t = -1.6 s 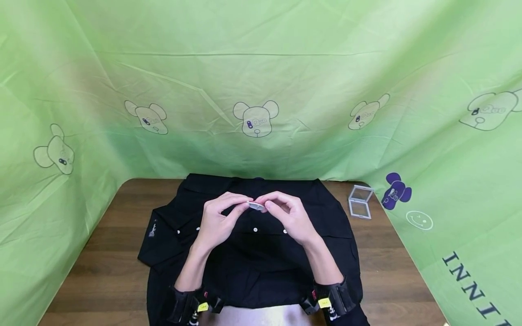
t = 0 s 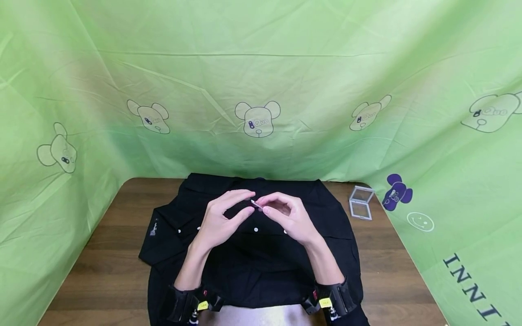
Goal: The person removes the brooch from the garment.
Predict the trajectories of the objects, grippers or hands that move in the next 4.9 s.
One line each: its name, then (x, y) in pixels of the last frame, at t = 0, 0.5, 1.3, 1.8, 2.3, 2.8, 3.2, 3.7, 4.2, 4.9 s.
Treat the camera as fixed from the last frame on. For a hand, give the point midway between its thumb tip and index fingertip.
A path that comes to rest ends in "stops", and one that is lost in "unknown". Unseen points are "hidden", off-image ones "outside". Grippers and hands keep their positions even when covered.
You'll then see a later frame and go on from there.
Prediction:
round red and white brooch: (257, 205) (262, 201) (277, 213) (291, 216) (306, 218) (332, 218) (346, 215) (361, 212) stops
left hand: (258, 203) (256, 201) (268, 211) (286, 218) (301, 223) (314, 223) (326, 225) (337, 231) (349, 238) (345, 240)
right hand: (266, 208) (271, 206) (282, 218) (296, 222) (312, 223) (338, 221) (353, 218) (366, 213) (369, 210) (368, 209)

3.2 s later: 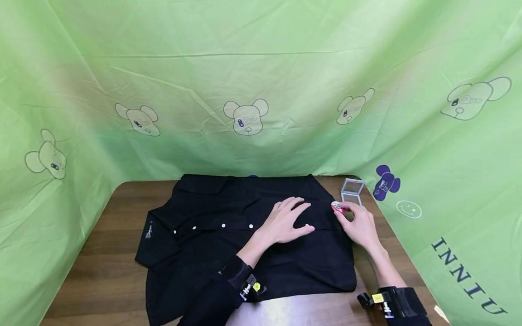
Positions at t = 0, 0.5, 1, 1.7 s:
round red and white brooch: (338, 207) (351, 203) stops
left hand: (318, 218) (328, 223) (340, 229) (337, 231)
right hand: (345, 210) (357, 205) (359, 202) (359, 201)

